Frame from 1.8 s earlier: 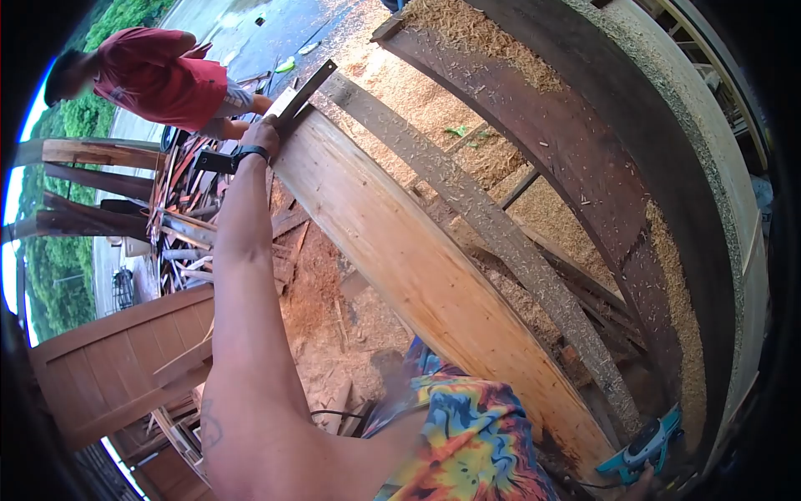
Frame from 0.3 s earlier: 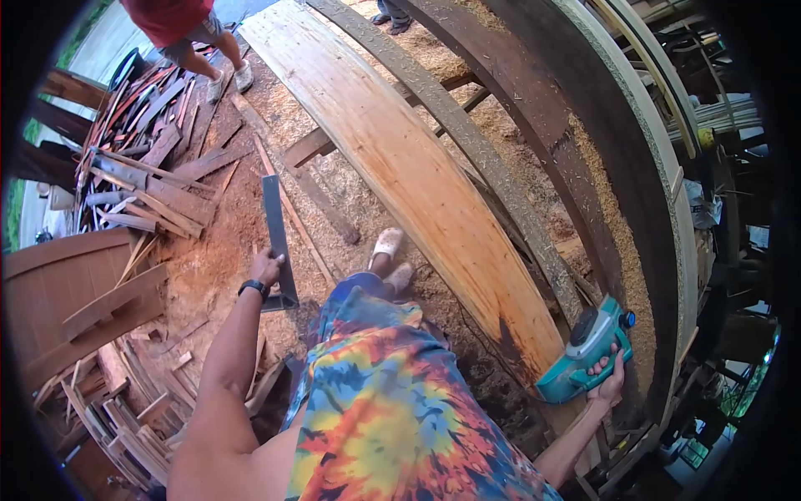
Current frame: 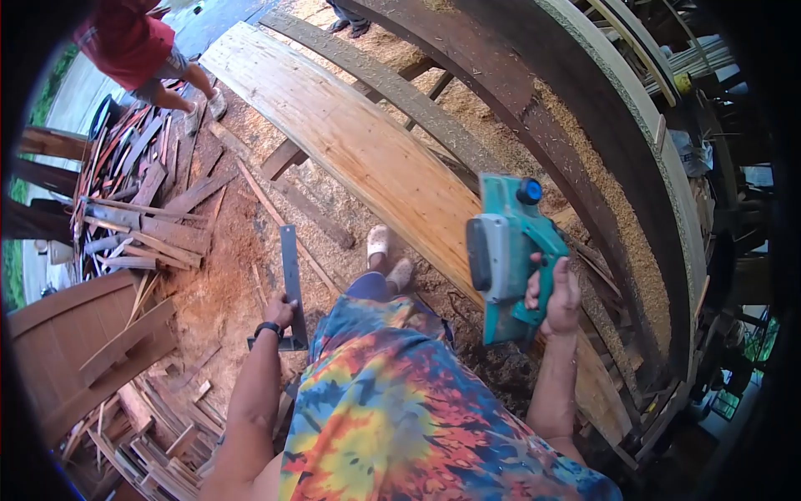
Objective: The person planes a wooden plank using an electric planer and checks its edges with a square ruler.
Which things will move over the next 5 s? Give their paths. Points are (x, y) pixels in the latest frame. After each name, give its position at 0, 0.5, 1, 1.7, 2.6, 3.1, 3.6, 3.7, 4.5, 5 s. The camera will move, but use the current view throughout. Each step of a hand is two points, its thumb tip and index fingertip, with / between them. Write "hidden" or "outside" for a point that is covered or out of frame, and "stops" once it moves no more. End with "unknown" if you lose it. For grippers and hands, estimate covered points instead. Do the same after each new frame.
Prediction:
teal electric planer: (513, 257) (413, 205) (385, 166) (463, 122) (473, 126) (476, 135) (479, 130) (478, 132) (475, 124) (474, 125)
metal square ruler: (293, 288) (261, 271) (252, 96) (283, 80) (292, 73) (236, 43) (222, 30) (223, 31) (227, 25) (227, 25)
left hand: (295, 303)/(291, 300) (268, 288)/(265, 284) (254, 112)/(251, 115) (283, 90)/(277, 83) (282, 88)/(284, 76) (231, 49)/(231, 46) (215, 34)/(220, 28) (215, 36)/(222, 28) (213, 39)/(223, 24) (214, 37)/(225, 21)
right hand: (570, 259)/(537, 260) (430, 232)/(430, 243) (392, 189)/(397, 200) (494, 101)/(490, 120) (494, 118)/(497, 123) (503, 127)/(505, 143) (503, 123)/(503, 136) (504, 124)/(504, 138) (502, 121)/(496, 134) (502, 121)/(498, 132)

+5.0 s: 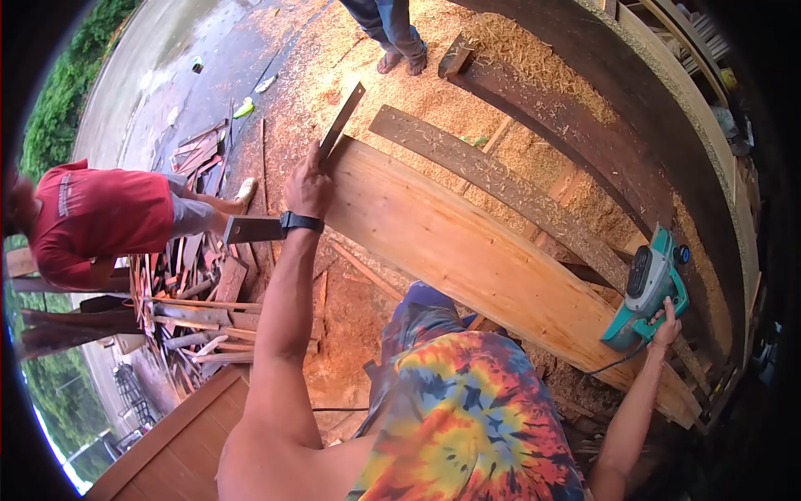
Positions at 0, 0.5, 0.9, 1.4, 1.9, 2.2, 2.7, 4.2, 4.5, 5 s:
metal square ruler: (325, 147) (326, 145) (326, 147) (328, 146) (327, 145) (328, 146) (334, 149) (349, 155) (407, 189) (538, 288)
left hand: (313, 171)/(318, 140) (316, 171)/(316, 141) (317, 172)/(315, 140) (317, 172)/(316, 140) (317, 170)/(316, 141) (320, 170)/(316, 140) (324, 173)/(320, 143) (338, 179)/(337, 149) (393, 211)/(400, 182) (528, 312)/(530, 292)

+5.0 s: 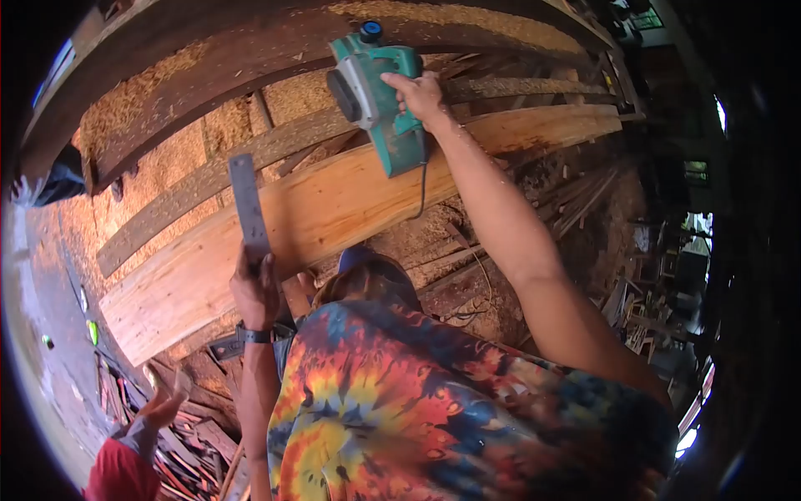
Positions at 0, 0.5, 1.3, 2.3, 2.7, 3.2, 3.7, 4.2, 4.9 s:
teal electric planer: (380, 98) (392, 91) (409, 86) (400, 87) (398, 103) (413, 97) (405, 96) (409, 102) (405, 104)
metal square ruler: (254, 232) (284, 214) (302, 202) (295, 202) (332, 244) (402, 308) (381, 293) (401, 301) (387, 344)
left hand: (268, 256)/(255, 241) (305, 231)/(273, 222) (322, 221)/(287, 209) (322, 213)/(295, 212) (350, 243)/(325, 256) (414, 302)/(409, 309) (395, 291)/(394, 297) (400, 297)/(402, 304) (387, 344)/(395, 347)
right hand: (383, 78)/(393, 90) (387, 89)/(381, 74) (389, 87)/(398, 103) (384, 84)/(388, 80) (380, 89)/(373, 80) (386, 89)/(398, 104) (379, 90)/(389, 104) (382, 85)/(394, 103) (385, 85)/(380, 89)

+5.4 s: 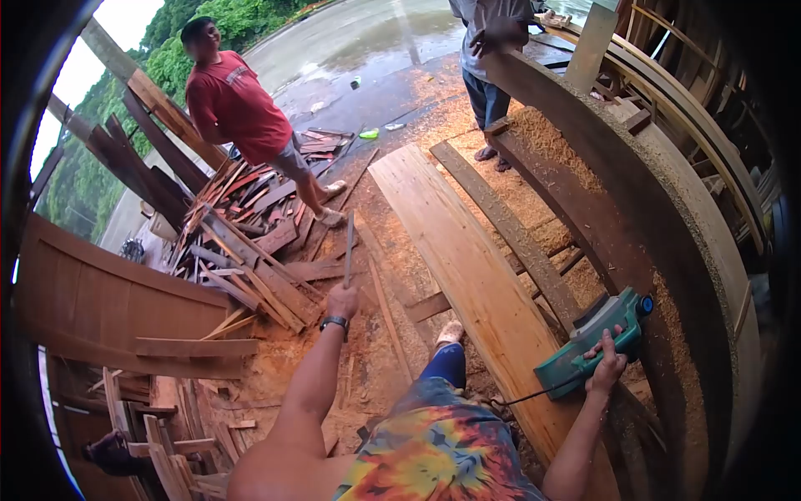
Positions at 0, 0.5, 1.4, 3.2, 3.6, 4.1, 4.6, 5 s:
teal electric planer: (596, 341) (598, 330) (601, 331) (624, 345) (601, 345) (600, 351) stops
metal square ruler: (348, 269) (382, 152) (395, 148) hidden (412, 179) (452, 247) (457, 252) (456, 252)
left hand: (357, 283)/(351, 292) (383, 158)/(375, 159) (393, 157)/(387, 159) (470, 160)/(468, 165) (424, 180)/(399, 171) (459, 253)/(431, 231) (463, 261)/(435, 238) (462, 261)/(434, 237)

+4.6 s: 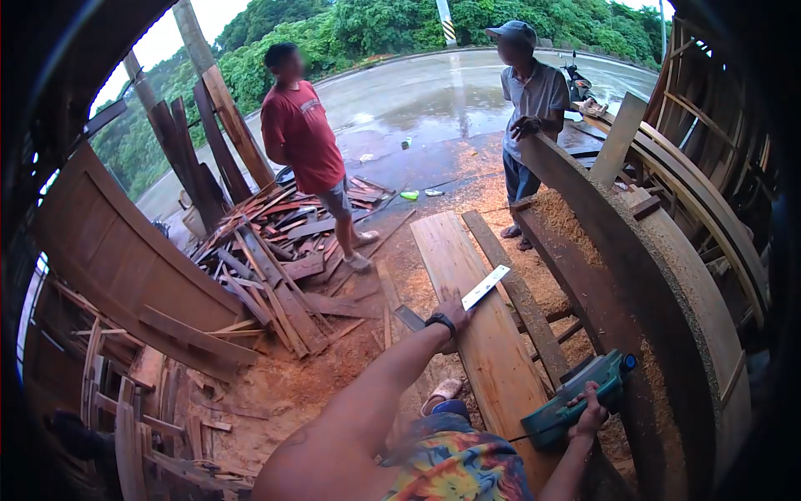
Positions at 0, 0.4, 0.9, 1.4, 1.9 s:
metal square ruler: (468, 301) (468, 300) (469, 301) (471, 292) (487, 302)
left hand: (473, 308)/(452, 287) (472, 309)/(452, 286) (472, 308)/(453, 286) (478, 298)/(460, 300) (477, 308)/(475, 305)

